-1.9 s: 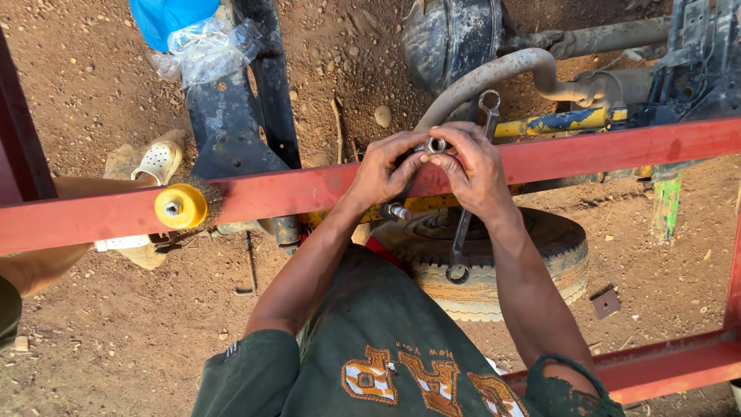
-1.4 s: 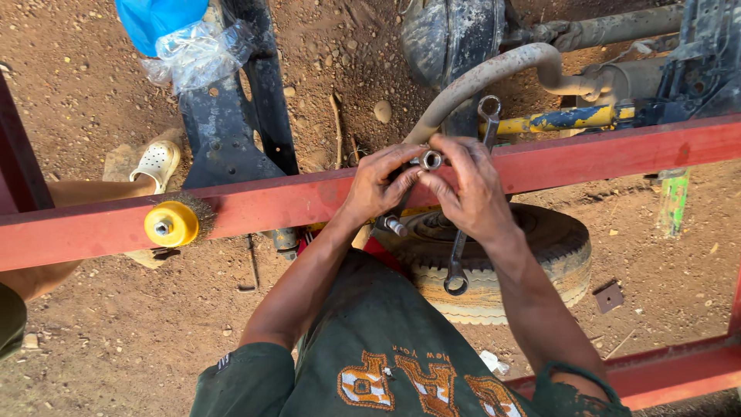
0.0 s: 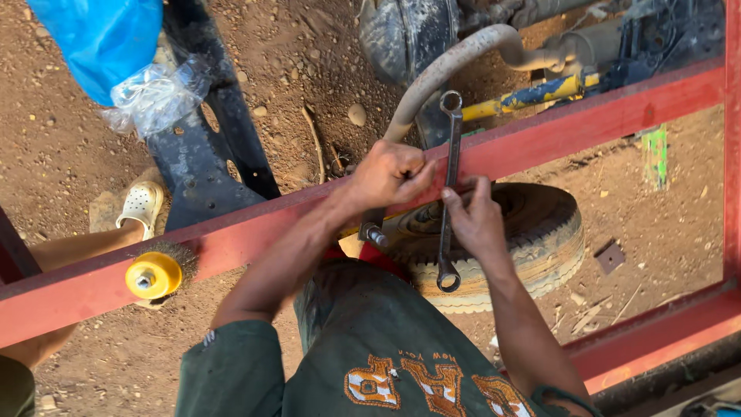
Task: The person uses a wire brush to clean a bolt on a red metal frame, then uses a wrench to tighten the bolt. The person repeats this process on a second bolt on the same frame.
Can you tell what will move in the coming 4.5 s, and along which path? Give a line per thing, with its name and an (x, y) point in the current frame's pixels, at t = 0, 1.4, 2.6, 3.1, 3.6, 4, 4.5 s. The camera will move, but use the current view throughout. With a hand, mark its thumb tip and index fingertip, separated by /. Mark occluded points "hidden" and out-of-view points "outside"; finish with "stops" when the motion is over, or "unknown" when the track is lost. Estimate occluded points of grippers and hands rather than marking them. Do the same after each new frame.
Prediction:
double-ended ring wrench: (449, 192) (453, 190) (521, 142) (529, 174) (526, 185) (525, 193) (527, 192)
threaded hex nut: (409, 174) (404, 166) (401, 160) (399, 180) (394, 174) (401, 177) (393, 176)
metal shackle plate with two bolts: (375, 213) (384, 219) hidden (372, 222) (372, 222) (371, 230) (370, 224)
left hand: (434, 168)/(402, 175) (433, 158)/(421, 118) (437, 155)/(410, 151) (427, 185)/(396, 184) (424, 194)/(415, 143) (423, 169)/(430, 146) (420, 199)/(401, 143)
right hand: (446, 188)/(465, 182) (449, 186)/(467, 170) (533, 136)/(501, 149) (503, 176)/(513, 182) (506, 177)/(505, 185) (507, 181)/(498, 190) (513, 179)/(501, 192)

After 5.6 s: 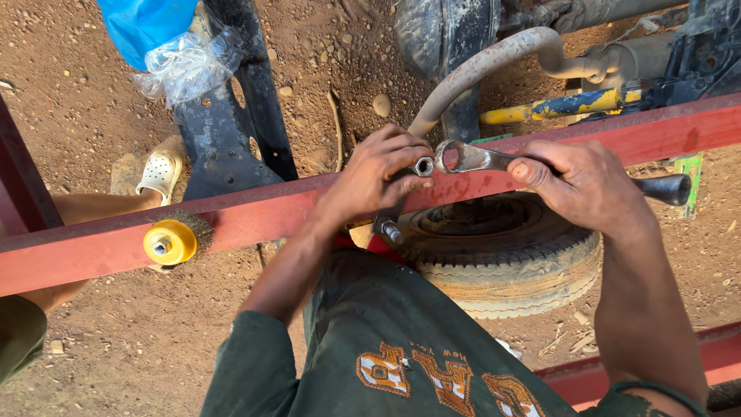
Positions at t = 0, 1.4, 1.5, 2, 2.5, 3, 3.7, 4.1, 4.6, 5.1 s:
double-ended ring wrench: (562, 171) (484, 74) (482, 70) (484, 74) (556, 127) (537, 196) (540, 191) (527, 217) (511, 230) (510, 238)
threaded hex nut: (424, 167) (409, 173) (408, 171) (409, 171) (410, 169) (414, 168) (414, 161) (423, 153) (438, 154) (435, 151)
metal shackle plate with two bolts: (393, 208) hidden hidden hidden (387, 222) (386, 221) (391, 220) (397, 203) (408, 189) (404, 193)
left hand: (428, 190)/(429, 154) (408, 176)/(405, 132) (408, 174)/(404, 129) (411, 170)/(403, 125) (413, 169)/(406, 124) (415, 163)/(426, 150) (422, 156)/(421, 157) (433, 149)/(430, 157) (445, 137)/(433, 155) (443, 115)/(443, 151)
right hand: (513, 168)/(521, 168) (445, 148)/(451, 115) (449, 145)/(458, 114) (452, 146)/(449, 114) (466, 171)/(477, 146) (461, 188)/(477, 185) (463, 183)/(478, 180) (469, 185)/(479, 186) (481, 203)/(469, 197) (487, 211)/(459, 200)

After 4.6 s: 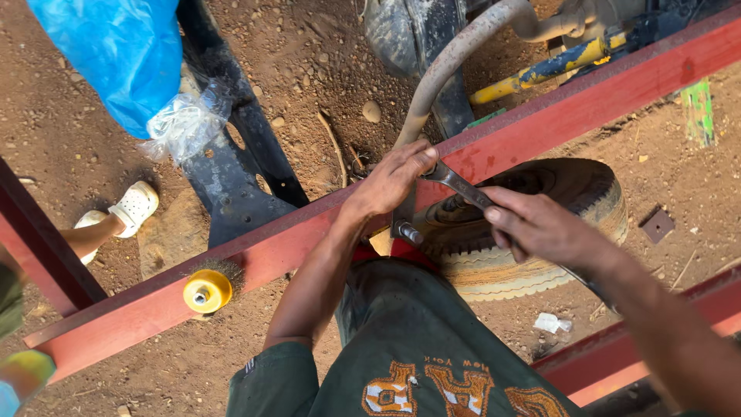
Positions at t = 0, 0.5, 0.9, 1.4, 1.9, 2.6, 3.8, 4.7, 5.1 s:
double-ended ring wrench: (521, 229) (522, 238) (518, 243) (464, 266) (431, 268) (449, 253) (415, 151) (426, 168) (426, 168)
threaded hex nut: (427, 166) (422, 165) (418, 165) (425, 160) (432, 155) hidden (361, 234) (355, 203) (347, 199)
metal shackle plate with two bolts: (405, 208) (401, 217) (399, 216) (396, 216) (413, 197) (413, 194) (379, 153) (386, 179) (385, 177)
left hand: (428, 150)/(423, 166) (419, 132)/(432, 161) (395, 141)/(429, 164) (420, 129)/(427, 174) (441, 106)/(447, 154) (442, 136)/(444, 148) (343, 231)/(371, 220) (342, 192)/(356, 194) (333, 183)/(344, 184)
right hand: (483, 209)/(470, 200) (491, 215)/(461, 206) (486, 221)/(457, 216) (454, 253)/(429, 240) (436, 240)/(415, 227) (463, 226)/(449, 210) (398, 122)/(410, 91) (389, 140)/(405, 129) (404, 141)/(405, 130)

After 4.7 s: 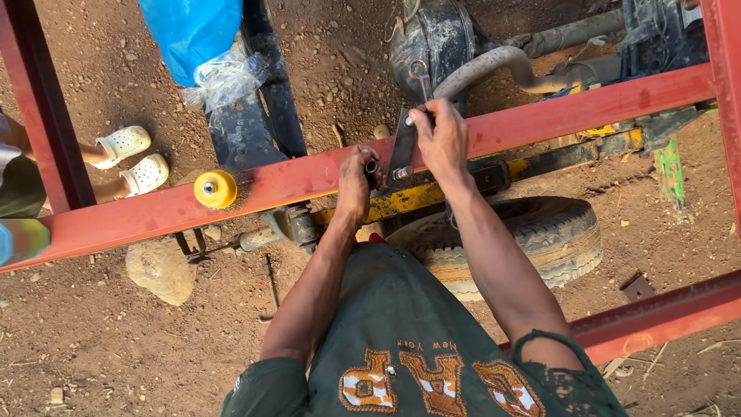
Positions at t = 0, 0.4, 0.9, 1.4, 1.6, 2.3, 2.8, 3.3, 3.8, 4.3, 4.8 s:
threaded hex nut: (372, 166) (365, 164) (422, 112) (426, 105) (427, 104) (424, 111) (419, 117) stops
left hand: (364, 152)/(375, 158) (358, 145)/(365, 151) (428, 127)/(416, 77) (424, 113)/(423, 99) (421, 119)/(421, 100) (418, 128)/(418, 105) (416, 132)/(414, 112) stops
right hand: (414, 111)/(428, 107) (425, 117)/(427, 108) (434, 118)/(435, 106) (433, 94)/(439, 88) (424, 106)/(429, 93) (420, 121)/(421, 95) (421, 123)/(414, 99) (415, 123)/(417, 99) (421, 123)/(411, 98) (406, 119)/(423, 103) (413, 124)/(417, 101)

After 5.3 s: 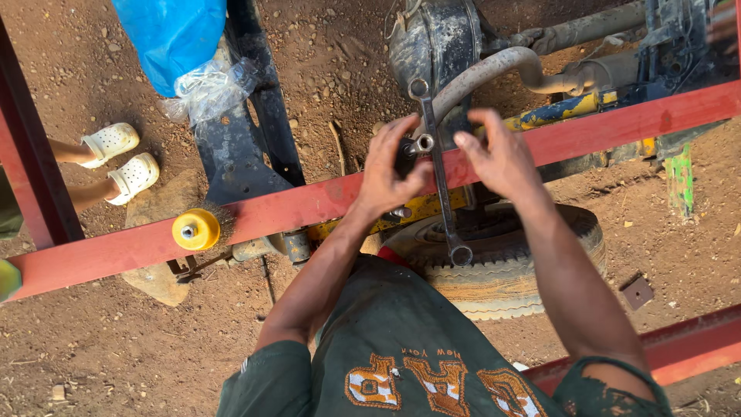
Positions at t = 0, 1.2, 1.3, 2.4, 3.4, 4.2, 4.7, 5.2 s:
double-ended ring wrench: (440, 171) (493, 176) (493, 176) (472, 67) (549, 161) (510, 221) (483, 238) (537, 183)
threaded hex nut: (425, 142) hidden hidden (407, 171) (422, 166) (431, 151) (432, 148) (426, 158)
metal shackle plate with two bolts: (402, 180) (391, 211) (388, 213) (389, 220) (396, 213) (405, 196) (409, 190) (408, 200)
left hand: (424, 163)/(411, 117) (434, 150)/(442, 130) (433, 158)/(442, 129) (403, 172)/(401, 120) (424, 164)/(440, 140) (435, 151)/(453, 126) (438, 154)/(457, 125) (458, 168)/(440, 149)
right hand: (452, 138)/(466, 112) (491, 151)/(478, 146) (495, 152)/(476, 155) (444, 130)/(462, 104) (480, 170)/(507, 177) (479, 197)/(465, 211) (464, 222)/(449, 231) (535, 188)/(518, 203)

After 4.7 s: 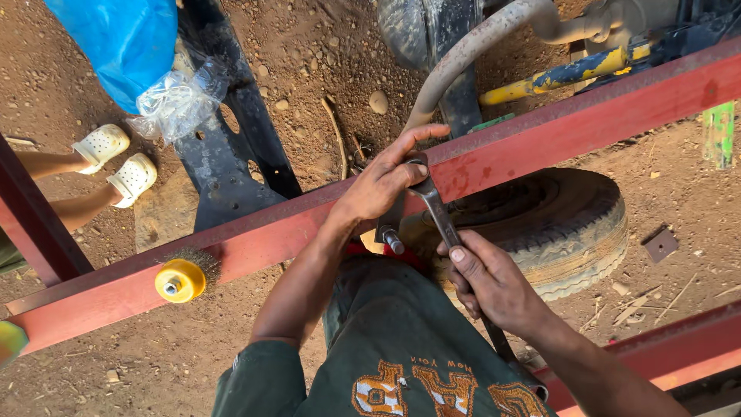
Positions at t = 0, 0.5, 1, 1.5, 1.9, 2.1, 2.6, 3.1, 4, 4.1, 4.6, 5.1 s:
double-ended ring wrench: (472, 278) (538, 213) (548, 208) (555, 210) (542, 220) (539, 219) (527, 219) (524, 219) (526, 218) (529, 212) (550, 188) (552, 218)
threaded hex nut: (416, 166) (410, 176) (410, 187) (406, 187) (412, 188) (411, 186) (410, 183) (408, 180) (409, 176) (409, 179) (407, 187) (406, 195)
metal shackle plate with two bolts: (393, 217) (392, 227) (384, 228) (390, 227) (389, 226) (388, 228) (388, 225) (392, 220) (391, 220) (390, 223) (385, 232) (388, 244)
left hand: (422, 174)/(444, 133) (447, 186)/(426, 163) (436, 198)/(407, 190) (439, 200)/(407, 167) (414, 207)/(422, 174) (422, 207)/(428, 162) (419, 179)/(445, 161) (421, 191)/(428, 165) (426, 197)/(424, 158) (427, 192)/(421, 158) (425, 203)/(421, 172) (433, 206)/(413, 170)
right hand: (456, 250)/(441, 255) (538, 208)/(519, 219) (529, 205)/(523, 211) (542, 207)/(531, 220) (528, 214)/(519, 226) (525, 213)/(515, 223) (518, 212)/(507, 225) (515, 214)/(504, 228) (511, 210)/(506, 223) (513, 207)/(508, 218) (505, 185)/(513, 187) (527, 212)/(531, 217)

